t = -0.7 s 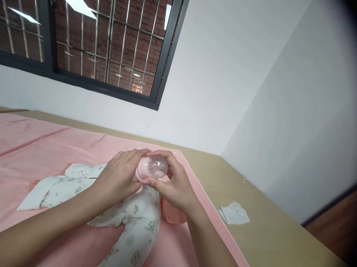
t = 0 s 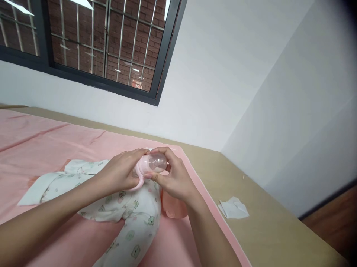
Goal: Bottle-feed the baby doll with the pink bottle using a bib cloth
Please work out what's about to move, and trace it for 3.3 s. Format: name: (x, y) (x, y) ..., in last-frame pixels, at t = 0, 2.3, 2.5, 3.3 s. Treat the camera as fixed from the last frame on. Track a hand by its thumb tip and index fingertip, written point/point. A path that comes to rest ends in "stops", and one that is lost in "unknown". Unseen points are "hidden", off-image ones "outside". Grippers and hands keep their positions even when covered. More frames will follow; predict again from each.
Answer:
pink baby bottle with handles: (142, 168) hidden hidden (110, 148)
clear bottle cap: (158, 162) (189, 168) stops
right hand: (144, 176)/(151, 153) (187, 166)/(192, 164) stops

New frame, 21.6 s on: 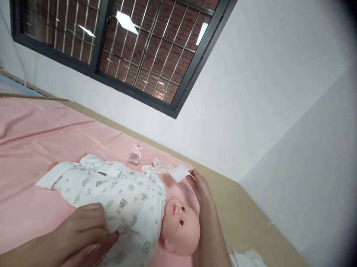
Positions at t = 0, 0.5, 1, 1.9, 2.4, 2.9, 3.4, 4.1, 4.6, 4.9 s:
white bib cloth: (179, 174) (179, 191) (186, 224) (164, 208) (166, 223) (164, 225) (162, 212) (167, 204) (168, 202) (169, 200)
left hand: (92, 243)/(107, 246) (148, 180)/(152, 161) (189, 220)/(187, 213) (173, 201)/(161, 190) (167, 211)/(162, 194) (164, 209)/(160, 197) (159, 199)/(159, 194) (163, 193)/(173, 199) (165, 190)/(173, 195) (166, 185)/(176, 192)
right hand: (193, 168)/(190, 170) (181, 181)/(184, 170) (194, 193)/(193, 174) (182, 189)/(182, 188) (180, 193)/(181, 193) stops

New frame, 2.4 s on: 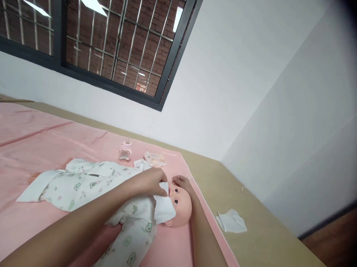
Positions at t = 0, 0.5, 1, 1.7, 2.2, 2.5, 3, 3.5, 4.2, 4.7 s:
white bib cloth: (163, 204) (162, 205) (159, 196) (162, 190) (163, 188) (164, 185) (163, 196) (163, 193) (161, 201) (159, 200)
left hand: (163, 194)/(157, 182) (161, 193)/(156, 184) (155, 186)/(155, 182) (158, 181)/(168, 184) (159, 177)/(167, 180) (159, 173)/(169, 178) (161, 183)/(169, 191) (157, 182)/(168, 187) (158, 187)/(158, 193) (155, 187)/(157, 192)

